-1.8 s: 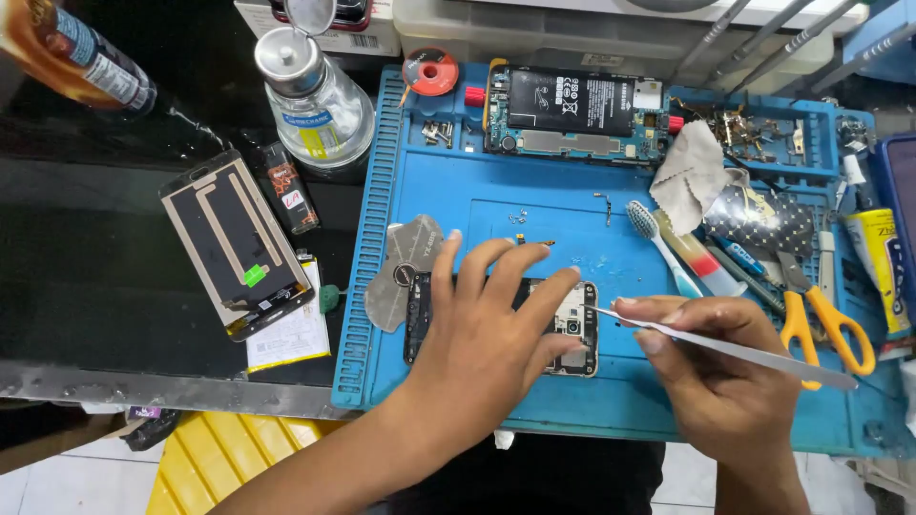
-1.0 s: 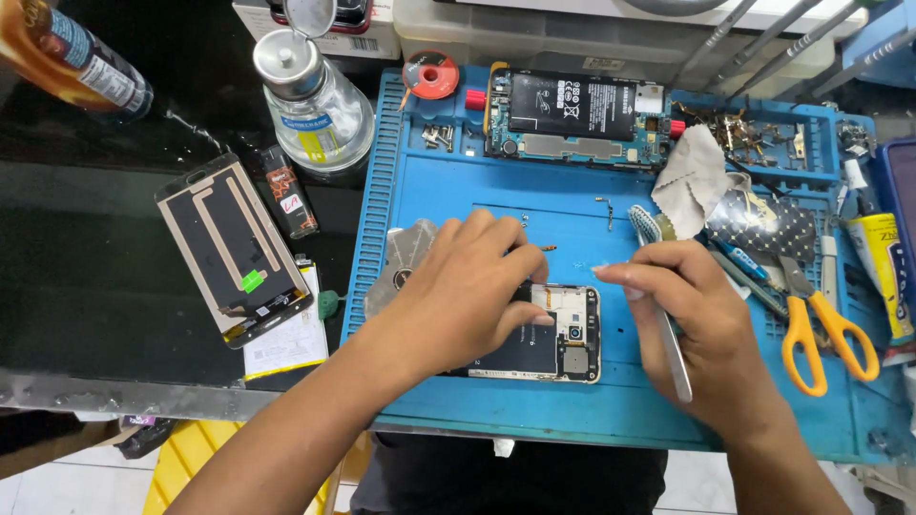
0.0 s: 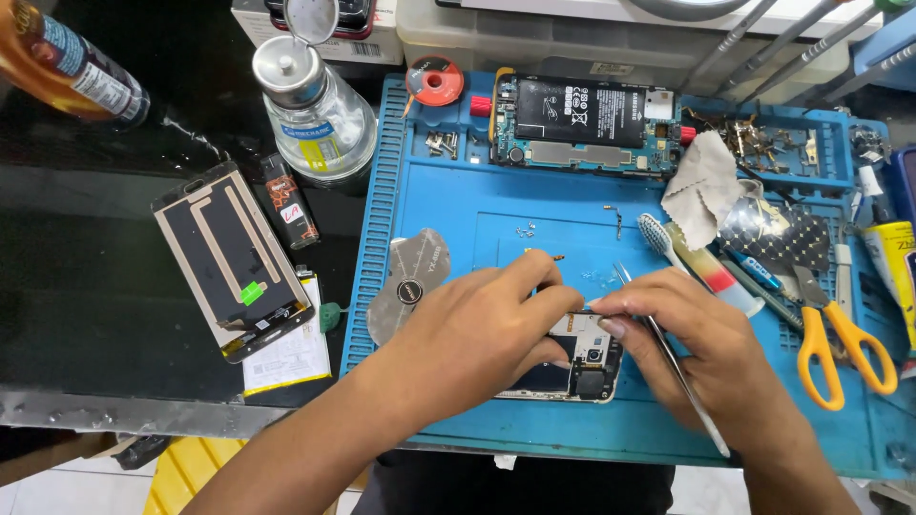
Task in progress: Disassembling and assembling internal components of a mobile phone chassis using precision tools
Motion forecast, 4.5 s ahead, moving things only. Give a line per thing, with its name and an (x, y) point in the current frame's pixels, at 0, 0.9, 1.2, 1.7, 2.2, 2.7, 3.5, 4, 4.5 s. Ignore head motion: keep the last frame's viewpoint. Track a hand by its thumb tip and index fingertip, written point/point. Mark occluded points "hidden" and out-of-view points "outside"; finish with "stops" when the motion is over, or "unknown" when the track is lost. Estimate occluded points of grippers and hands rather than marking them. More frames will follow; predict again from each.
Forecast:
metal tweezers: (673, 365) (677, 365) (675, 364) (676, 365) (673, 362) (674, 361) (870, 304) (835, 340) (835, 340)
phone back housing with black lining: (537, 363) (539, 365) (540, 364) (538, 365) (538, 364) (536, 363) (480, 246) (479, 321) (509, 364)
left hand: (563, 355)/(561, 307) (558, 356)/(563, 309) (564, 356)/(564, 307) (563, 356)/(563, 310) (565, 357)/(565, 304) (567, 355)/(567, 304) (471, 205)/(460, 188) (447, 267)/(467, 253) (440, 291)/(535, 273)
right hand: (610, 327)/(605, 308) (614, 327)/(605, 307) (614, 327)/(606, 307) (615, 327)/(605, 307) (613, 325)/(605, 308) (612, 327)/(604, 301) (840, 361)/(852, 324) outside/(760, 499) unknown

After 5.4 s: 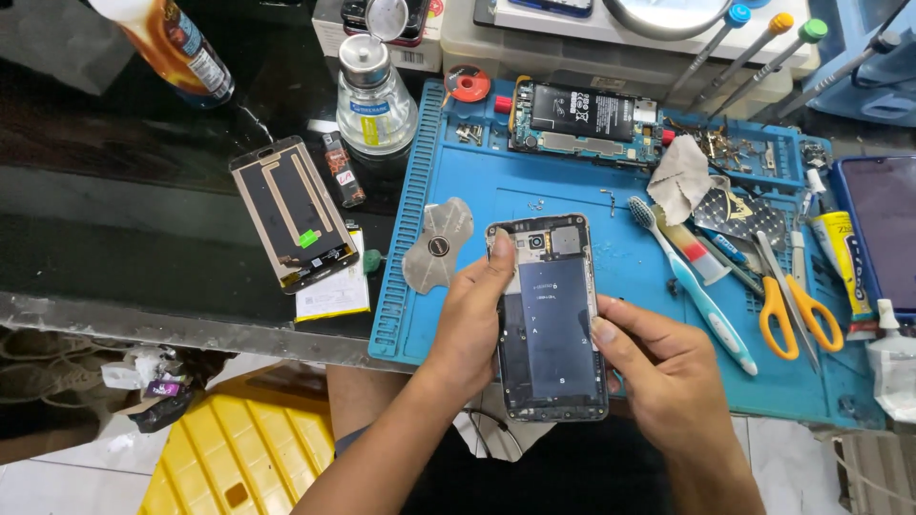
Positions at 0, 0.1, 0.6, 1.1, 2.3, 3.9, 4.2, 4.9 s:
phone back housing with black lining: (548, 318) (550, 318) (558, 335) (554, 319) (568, 322) stops
Samsung phone chassis with battery and circuit board: (584, 124) (584, 124) (584, 124) (584, 124) (584, 124) (600, 118) (601, 121) (642, 59)
left hand: (506, 235)/(550, 266) (505, 235)/(550, 265) (554, 262)/(557, 273) (543, 253)/(553, 269) (414, 377)/(422, 358) (601, 173)/(607, 102) (591, 171)/(624, 71) (641, 79)/(645, 46)
right hand: (601, 327)/(582, 295) (602, 328)/(586, 296) (607, 312)/(595, 293) (614, 328)/(598, 291) (631, 326)/(623, 281) unknown

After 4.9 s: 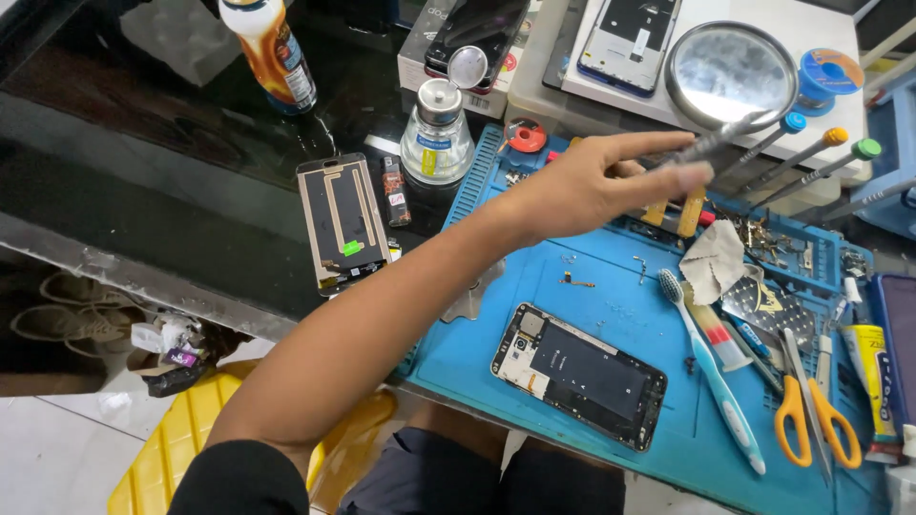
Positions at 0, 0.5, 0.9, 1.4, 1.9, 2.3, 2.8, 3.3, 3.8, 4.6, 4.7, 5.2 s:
phone back housing with black lining: (578, 375) (573, 377) (573, 382) (569, 381) (617, 383) (783, 280) (737, 259) (622, 239) (611, 235) (590, 233) (586, 231) (646, 234)
Samsung phone chassis with battery and circuit board: (694, 150) (628, 171) (620, 172) (614, 167) (583, 141) (610, 199) (599, 222) (599, 229) (600, 227) (585, 224) (581, 226) (641, 228)
left hand: (692, 174)/(699, 138) (578, 125)/(668, 175) (573, 126)/(671, 168) (577, 123)/(668, 156) (552, 110)/(625, 141) (615, 182)/(613, 172) (590, 167)/(648, 204) (568, 176)/(633, 202) (569, 176)/(633, 214) (571, 172)/(616, 207) (562, 166)/(612, 202) (599, 160)/(641, 169)
right hand: (787, 495)/(807, 416) (623, 379)/(631, 363) (635, 370)/(635, 341) (601, 359)/(610, 357) (660, 364)/(639, 355) (851, 289)/(761, 266) (798, 291)/(755, 247) (611, 277)/(640, 226) (597, 278)/(622, 227) (569, 297)/(609, 228) (567, 303)/(597, 235) (643, 306)/(654, 249)

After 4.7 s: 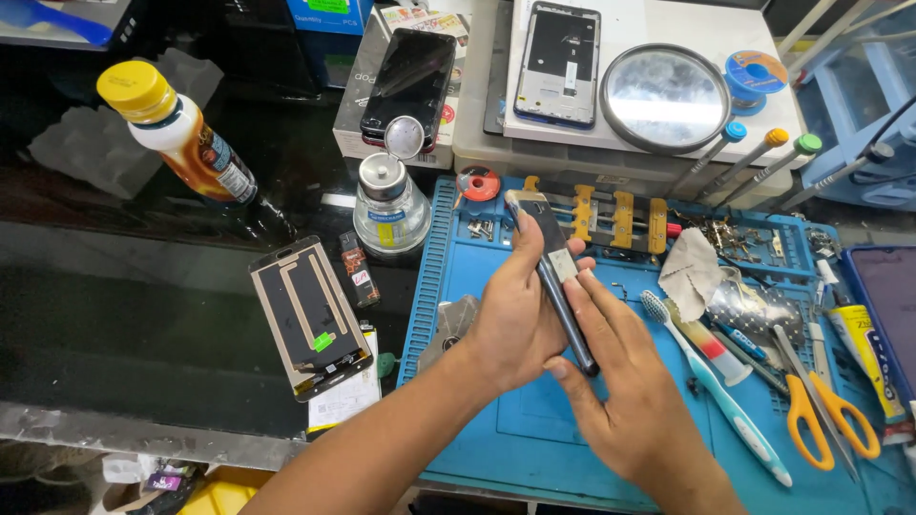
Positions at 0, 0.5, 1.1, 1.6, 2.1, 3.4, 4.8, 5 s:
phone back housing with black lining: (558, 280) (618, 271) (662, 302) (665, 300) (664, 293) (648, 322) (678, 321) (684, 325)
Samsung phone chassis with battery and circuit board: (551, 286) (610, 275) (662, 307) (665, 301) (664, 294) (645, 333) (672, 338) (680, 342)
left hand: (519, 217)/(577, 240) (554, 217)/(598, 206) (594, 250)/(597, 233) (588, 246)/(588, 229) (580, 240)/(584, 223) (630, 288)/(631, 212) (599, 273)/(602, 263) (602, 275)/(605, 265)
right hand: (556, 365)/(570, 286) (633, 346)/(630, 283) (733, 372)/(736, 327) (742, 362)/(747, 319) (739, 352)/(722, 352) (701, 347)/(702, 327) (789, 373)/(795, 335) (800, 366)/(802, 337)

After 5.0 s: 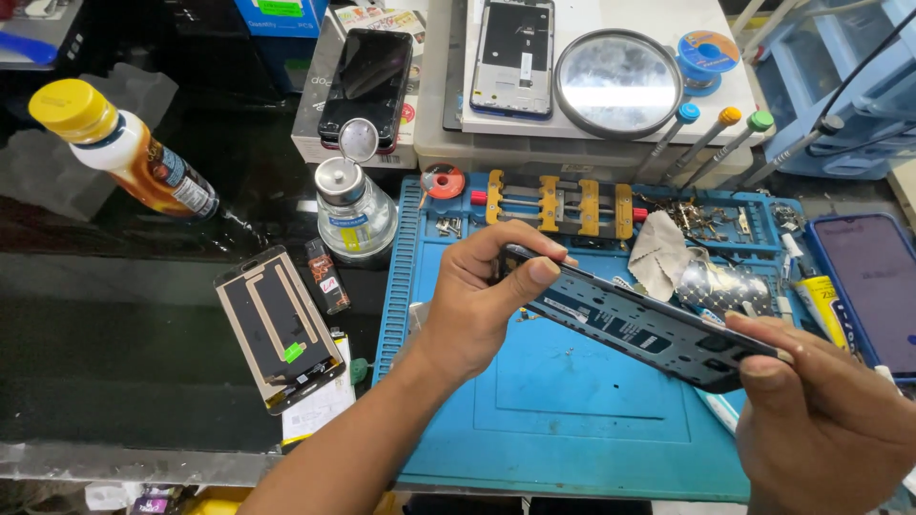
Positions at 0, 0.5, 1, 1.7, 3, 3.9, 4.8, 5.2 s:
phone back housing with black lining: (640, 306) (694, 296) (624, 338) (619, 334) (622, 303) (629, 293) (631, 310) (639, 291)
Samsung phone chassis with battery and circuit board: (637, 323) (694, 299) (603, 354) (600, 349) (619, 317) (629, 304) (631, 312) (636, 300)
left hand: (553, 263)/(557, 253) (579, 270)/(589, 267) (604, 323)/(599, 310) (591, 299)/(609, 305) (582, 266)/(580, 259) (573, 277)/(551, 257) (586, 297)/(561, 270) (558, 252)/(552, 226)
right hand: (753, 338)/(757, 310) (853, 305)/(802, 322) (656, 358)/(661, 343) (657, 356)/(659, 343) (658, 320)/(670, 291) (732, 331)/(746, 296) (670, 335)/(687, 315) (714, 325)/(757, 322)

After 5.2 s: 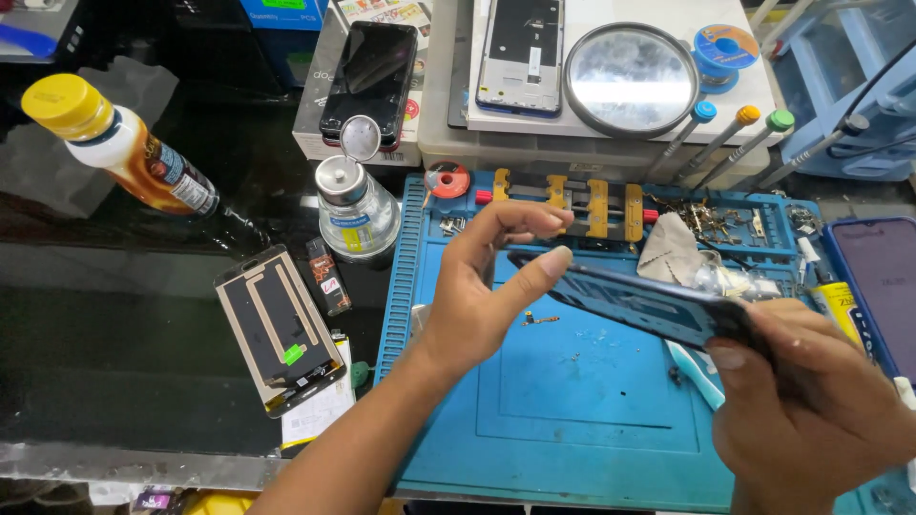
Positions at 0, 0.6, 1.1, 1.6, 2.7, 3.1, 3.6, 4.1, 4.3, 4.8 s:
phone back housing with black lining: (644, 298) (635, 324) (640, 336) (588, 335) hidden hidden hidden hidden hidden hidden
Samsung phone chassis with battery and circuit board: (641, 306) (620, 344) (628, 347) (588, 336) (531, 431) (551, 449) (554, 401) (577, 435) (579, 437) (595, 437)
left hand: (560, 258)/(554, 231) (602, 319)/(610, 285) (600, 339)/(607, 303) (536, 246)/(552, 244) (652, 445)/(621, 438) (647, 445)/(637, 446) (647, 485)/(656, 480) (570, 500)/(581, 396) (563, 500)/(580, 408) (585, 497)/(593, 395)
right hand: (722, 335)/(768, 332) (667, 345)/(691, 301) (674, 353)/(698, 319) (615, 364)/(619, 358) (708, 401)/(712, 361) (718, 414)/(717, 366) (730, 404)/(726, 362) (728, 405)/(724, 357) (728, 401)/(724, 352) (733, 401)/(732, 345)

